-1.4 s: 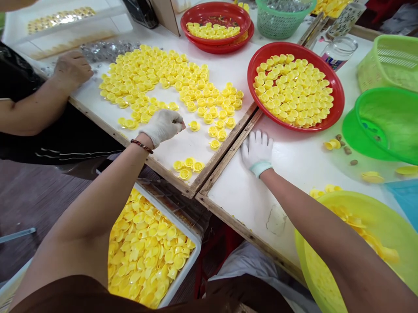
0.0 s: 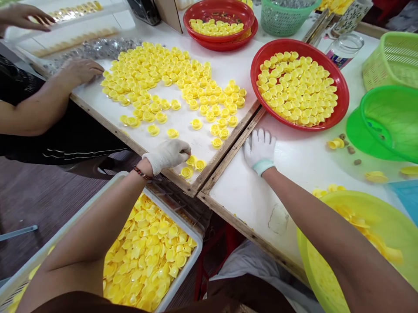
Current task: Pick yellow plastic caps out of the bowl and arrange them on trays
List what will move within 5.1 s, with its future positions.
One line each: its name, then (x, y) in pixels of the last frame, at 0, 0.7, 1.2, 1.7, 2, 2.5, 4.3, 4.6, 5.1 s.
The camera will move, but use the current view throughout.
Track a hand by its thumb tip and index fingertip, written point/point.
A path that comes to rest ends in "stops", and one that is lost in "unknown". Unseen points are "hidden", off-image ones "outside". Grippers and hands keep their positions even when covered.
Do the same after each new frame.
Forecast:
yellow plastic cap: (190, 160) (179, 151) (169, 142) stops
left hand: (189, 156)/(189, 158) (181, 146)/(181, 146) (195, 152)/(197, 152) (192, 119)/(192, 121) (191, 148)/(192, 149) (205, 151)/(207, 153) (174, 169)/(173, 169) (189, 176)/(185, 179) unknown

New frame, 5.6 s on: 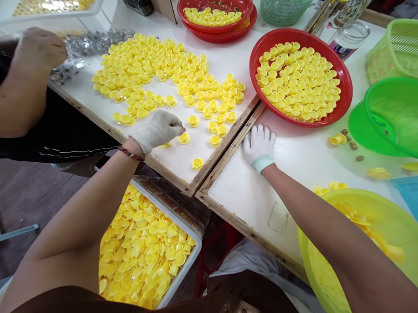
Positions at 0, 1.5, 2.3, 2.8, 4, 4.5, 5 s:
left hand: (186, 132)/(180, 137) (192, 115)/(189, 116) (201, 143)/(201, 127) (186, 112)/(187, 102) (360, 198)/(360, 183) unknown
right hand: (248, 138)/(253, 128) (247, 138)/(252, 128) (248, 137)/(253, 128) (246, 137)/(252, 127) outside unknown

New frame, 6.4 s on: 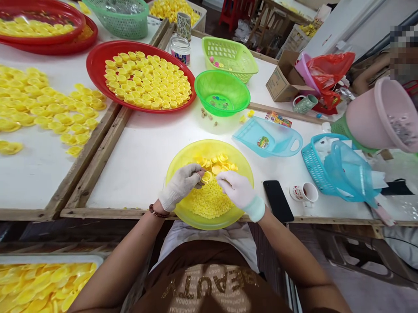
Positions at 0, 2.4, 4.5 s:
yellow plastic cap: (207, 177) (40, 184) (40, 184)
yellow plastic cap: hidden (198, 175) (22, 192)
left hand: (207, 173)/(205, 175) (194, 177)/(195, 175) (12, 174)/outside
right hand: (218, 180)/(215, 183) (200, 197)/(201, 194) (203, 175)/(208, 182)

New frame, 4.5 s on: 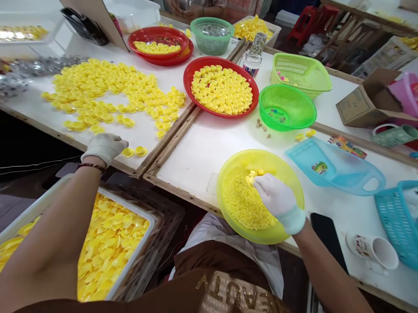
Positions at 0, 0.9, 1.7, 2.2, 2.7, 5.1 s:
yellow plastic cap: hidden (245, 178) (252, 185) (252, 186) (255, 176) hidden
left hand: (133, 139)/(126, 144) (246, 178)/(242, 179) (253, 184)/(250, 187) (251, 183)/(249, 184) (254, 175)/(251, 176) (182, 156)/(182, 148)
right hand: (255, 181)/(256, 189) (246, 205)/(246, 206) (262, 191)/(254, 187) (259, 199)/(256, 199) (252, 206)/(252, 205) (247, 176)/(250, 173)

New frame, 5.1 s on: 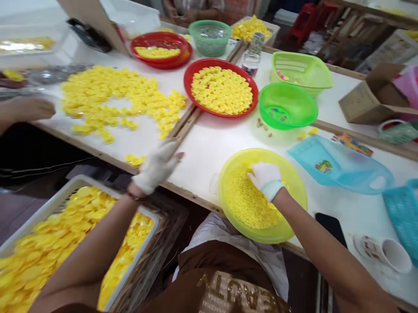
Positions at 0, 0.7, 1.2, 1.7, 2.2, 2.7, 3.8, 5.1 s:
yellow plastic cap: hidden (253, 172) (254, 185) (257, 180) (152, 136) hidden hidden hidden
yellow plastic cap: hidden hidden hidden hidden hidden hidden (258, 177) (264, 183)
left hand: (182, 156)/(183, 148) (252, 170)/(250, 169) (255, 183)/(254, 187) (257, 177)/(254, 178) (149, 133)/(149, 134) (187, 138)/(188, 137) (251, 173)/(254, 174) (256, 186)/(258, 179)
right hand: (248, 175)/(252, 173) (238, 203)/(242, 197) (257, 193)/(253, 190) (257, 206)/(255, 209) (251, 208)/(252, 210) (236, 193)/(243, 188) (256, 207)/(253, 207) (270, 186)/(265, 181)

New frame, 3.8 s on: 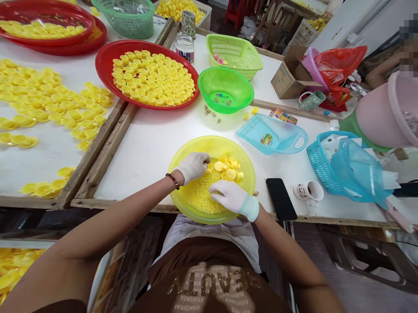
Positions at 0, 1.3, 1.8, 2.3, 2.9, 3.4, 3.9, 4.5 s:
yellow plastic cap: (210, 166) (212, 171) (87, 137) (80, 148) (72, 161) stops
left hand: (204, 164)/(209, 164) (210, 175)/(211, 168) (95, 141)/(90, 136) (86, 145)/(81, 140) (216, 163)/(219, 162) (202, 176)/(205, 168) (207, 183)/(211, 175) (206, 186)/(208, 177)
right hand: (213, 196)/(210, 197) (219, 172)/(215, 169) (208, 198)/(208, 200) (199, 178)/(203, 178) (210, 201)/(209, 204) (218, 193)/(213, 196) (213, 177)/(206, 174) (212, 178)/(203, 174)

